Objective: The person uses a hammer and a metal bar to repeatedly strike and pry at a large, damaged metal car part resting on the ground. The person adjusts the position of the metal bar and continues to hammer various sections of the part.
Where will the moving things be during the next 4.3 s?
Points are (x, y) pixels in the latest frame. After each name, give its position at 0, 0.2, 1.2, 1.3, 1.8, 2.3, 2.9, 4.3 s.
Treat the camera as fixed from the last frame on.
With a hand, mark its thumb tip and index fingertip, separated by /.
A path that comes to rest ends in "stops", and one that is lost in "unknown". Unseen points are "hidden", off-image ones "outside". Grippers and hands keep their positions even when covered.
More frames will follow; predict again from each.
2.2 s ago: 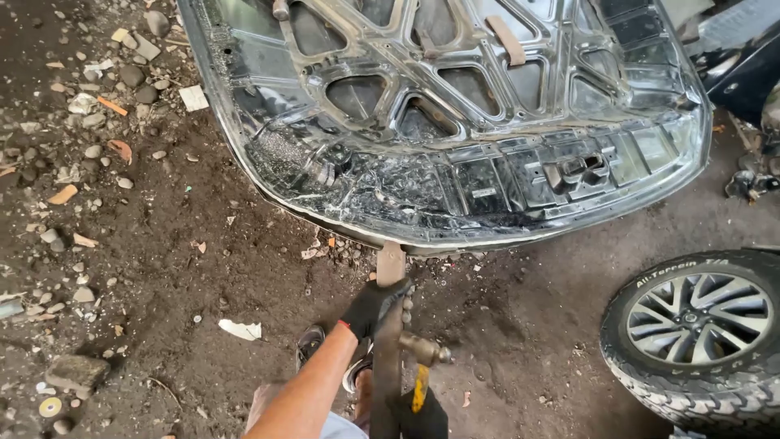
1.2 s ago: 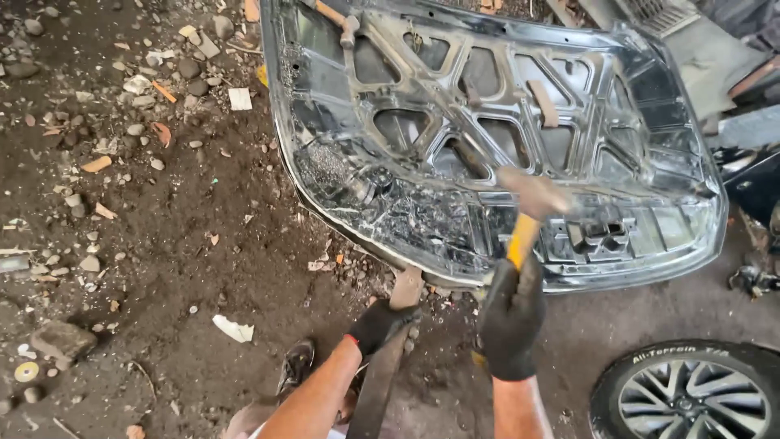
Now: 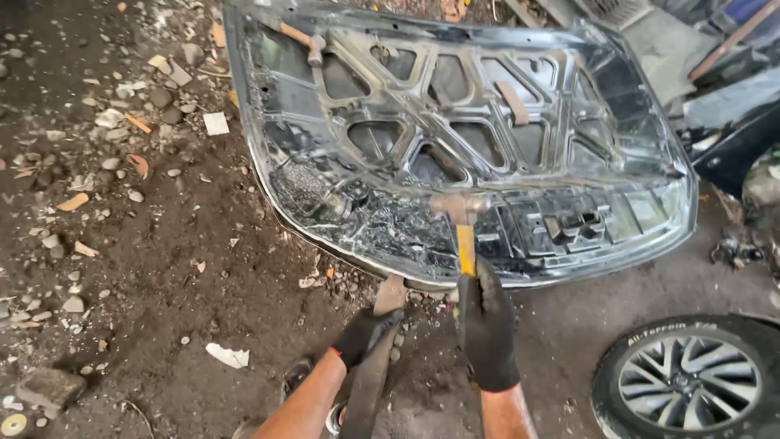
yellow-handled ball-peen hammer: (467, 254) (471, 255) (478, 280) (474, 268) (480, 242) (506, 233) (488, 238) (509, 227)
long flat metal bar: (369, 372) (365, 374) (361, 391) (366, 393) (383, 395) (394, 389) (404, 392) (418, 405)
left hand: (398, 314)/(401, 323) (396, 315)/(398, 325) (400, 323)/(382, 301) (403, 330)/(384, 302) (411, 327)/(399, 313) (422, 323)/(416, 315) (425, 321)/(418, 313) (433, 328)/(424, 319)
right hand: (463, 279)/(469, 259) (469, 282)/(468, 269) (485, 291)/(485, 282) (487, 283)/(485, 270) (494, 251)/(478, 234) (524, 242)/(504, 224) (508, 236)/(490, 226) (524, 235)/(510, 217)

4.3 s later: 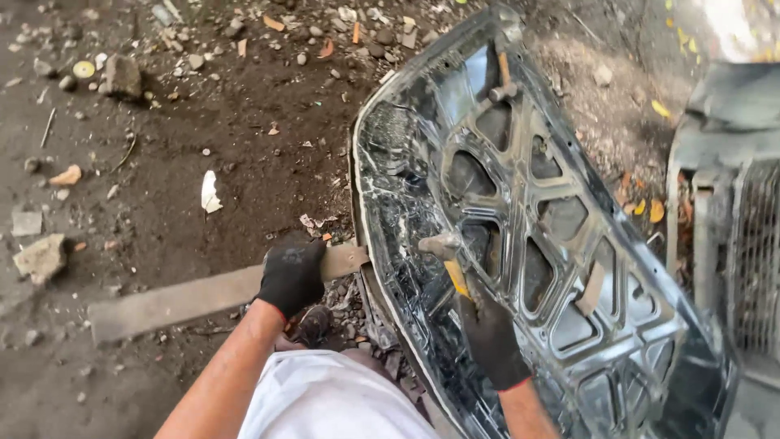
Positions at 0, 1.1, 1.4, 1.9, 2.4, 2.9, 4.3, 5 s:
yellow-handled ball-peen hammer: (458, 280) (456, 287) (473, 290) (449, 312) (449, 305) (450, 314) (421, 293) (444, 295)
long flat metal bar: (229, 290) (245, 298) (241, 299) (233, 326) (241, 310) (229, 329) (227, 339) (226, 339)
left hand: (316, 274)/(320, 258) (322, 285)/(324, 269) (324, 286)/(321, 269) (338, 302)/(327, 276) (333, 304)/(323, 275) (340, 310)/(328, 282) (328, 313)/(324, 287) (337, 313)/(321, 290)
right hand: (461, 300)/(468, 277) (451, 305)/(450, 289) (470, 306)/(458, 308) (452, 328)/(454, 310) (450, 316)/(453, 292) (444, 325)/(443, 321) (431, 307)/(432, 294) (441, 303)/(441, 286)

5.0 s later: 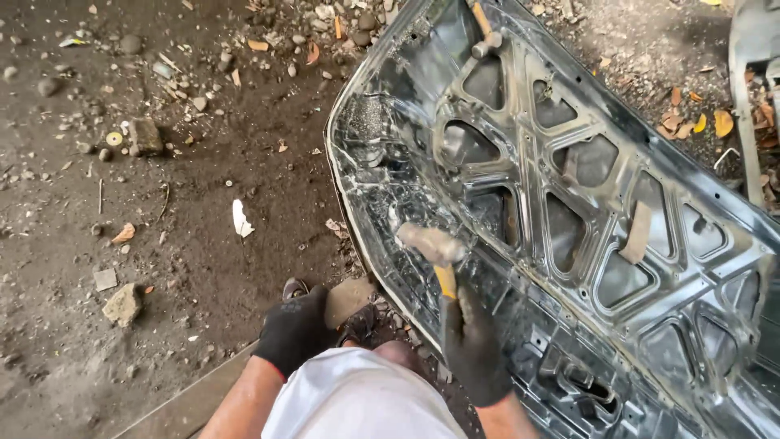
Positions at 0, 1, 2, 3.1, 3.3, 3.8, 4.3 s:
yellow-handled ball-peen hammer: (446, 283) (452, 298) (439, 280) (429, 279) (433, 272) (448, 264) (419, 274)
long flat metal bar: (238, 372) (229, 370) (221, 361) (229, 363) (253, 354) stops
left hand: (343, 323)/(323, 303) (339, 327)/(319, 303) (331, 324)/(317, 299) (335, 319)/(322, 294) (336, 316)/(324, 295) (334, 311)/(329, 293) (336, 308)/(329, 292)
right hand: (444, 293)/(443, 273) (459, 318)/(461, 298) (445, 302)/(448, 279) (435, 295)/(439, 264) (436, 294)/(437, 260) (442, 289)/(446, 251) (429, 288)/(433, 254)

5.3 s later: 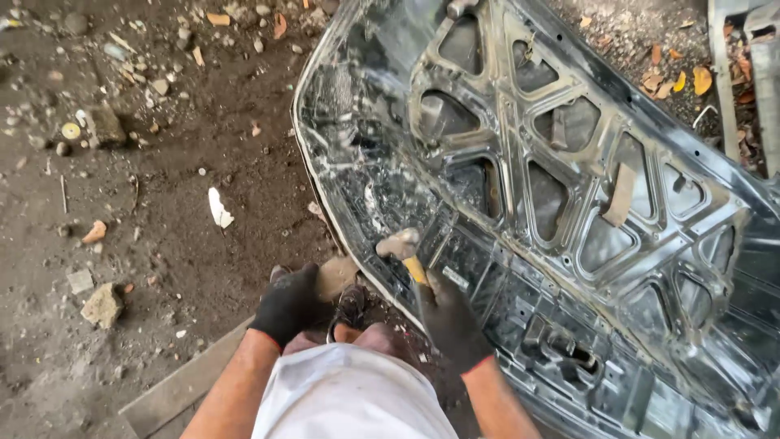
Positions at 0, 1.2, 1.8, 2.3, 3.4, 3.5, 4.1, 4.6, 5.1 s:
yellow-handled ball-peen hammer: (418, 274) (448, 295) (420, 279) (462, 283) (451, 309) (449, 310) (431, 302) (429, 316) (486, 310)
long flat metal bar: (238, 344) (248, 351) (247, 347) (255, 343) (260, 349) (259, 348) (256, 349) (254, 343) (259, 347)
left hand: (331, 302)/(317, 280) (337, 315)/(324, 291) (343, 310)/(327, 289) (347, 311)/(326, 289) (355, 305)/(338, 282) (357, 305)/(338, 283) (356, 301)/(340, 283) (355, 298)/(341, 271) (359, 303)/(340, 273)
right hand: (424, 279)/(426, 276) (449, 306)/(454, 285) (428, 294)/(433, 277) (463, 296)/(465, 287) (448, 317)/(454, 326) (444, 314)/(448, 318) (435, 309)/(441, 308) (427, 325)/(433, 319) (475, 310)/(491, 310)

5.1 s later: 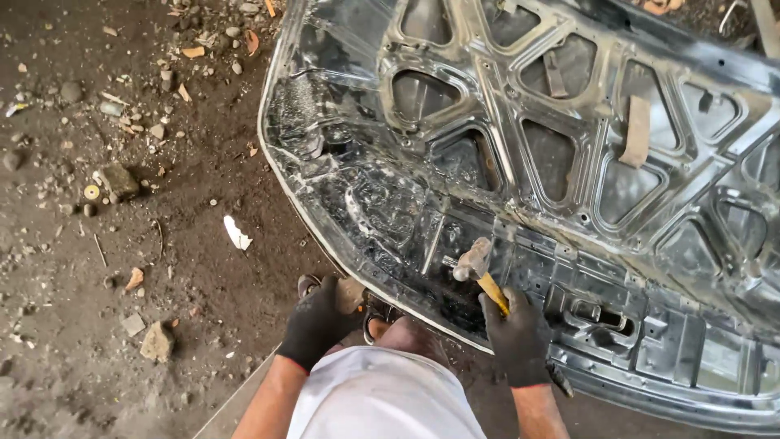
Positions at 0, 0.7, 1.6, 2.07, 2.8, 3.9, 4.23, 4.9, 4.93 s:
yellow-handled ball-peen hammer: (495, 294) (497, 295) (467, 269) (446, 259) (434, 272) (455, 272) (452, 266) (435, 238) (441, 240)
long flat metal bar: (271, 372) (267, 363) (263, 369) (262, 366) (270, 367) (286, 360) (288, 363) (291, 349) (291, 353)
left hand: (363, 309)/(339, 283) (345, 319)/(331, 289) (343, 317)/(338, 271) (358, 308)/(338, 284) (367, 313)/(339, 277) (330, 347)/(310, 313) (334, 344)/(313, 319) (335, 335)/(316, 317) (336, 335)/(316, 319)
right hand: (483, 296)/(500, 292) (484, 297)/(502, 291) (452, 278)/(452, 273) (435, 275)/(435, 275) (432, 279)/(433, 274) (452, 283)/(453, 290) (441, 276)/(438, 271) (429, 261)/(432, 256) (429, 261)/(432, 255)

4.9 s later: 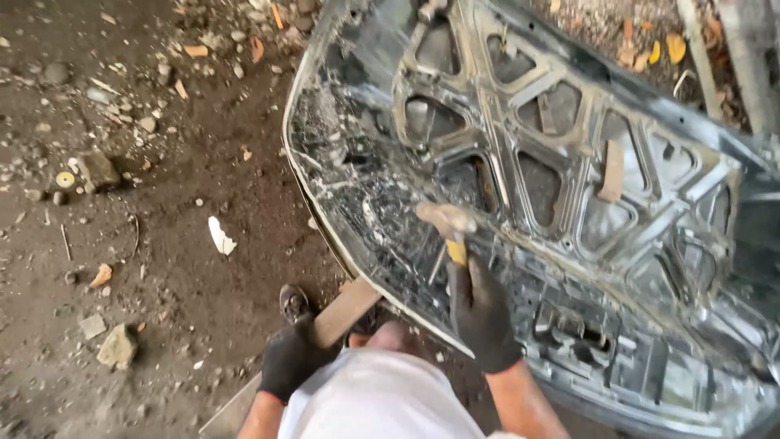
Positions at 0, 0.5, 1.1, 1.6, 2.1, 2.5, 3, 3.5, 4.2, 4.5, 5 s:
yellow-handled ball-peen hammer: (457, 254) (438, 276) (463, 264) (456, 270) (448, 269) (435, 278) (450, 252) (422, 262) (442, 261) (442, 274) (476, 282)
long flat metal bar: (289, 362) (290, 366) (293, 370) (302, 383) (291, 379) (293, 379) (289, 368) (292, 376) (291, 374) (293, 370) (299, 361)
left hand: (336, 346)/(316, 329) (337, 349)/(316, 332) (338, 360)/(318, 335) (341, 368)/(316, 342) (335, 359)/(310, 339) (337, 362)/(315, 338) (336, 362)/(314, 341) (337, 363)/(315, 341) (337, 364)/(318, 336) (339, 358)/(318, 338) (334, 356)/(314, 322)
right hand: (446, 272)/(447, 267) (443, 281)/(443, 273) (465, 279)/(464, 263) (462, 286)/(460, 270) (452, 287)/(448, 269) (443, 288)/(437, 280) (448, 282)/(442, 273) (425, 272)/(428, 253) (445, 272)/(444, 255) (442, 290)/(443, 269) (477, 298)/(485, 278)

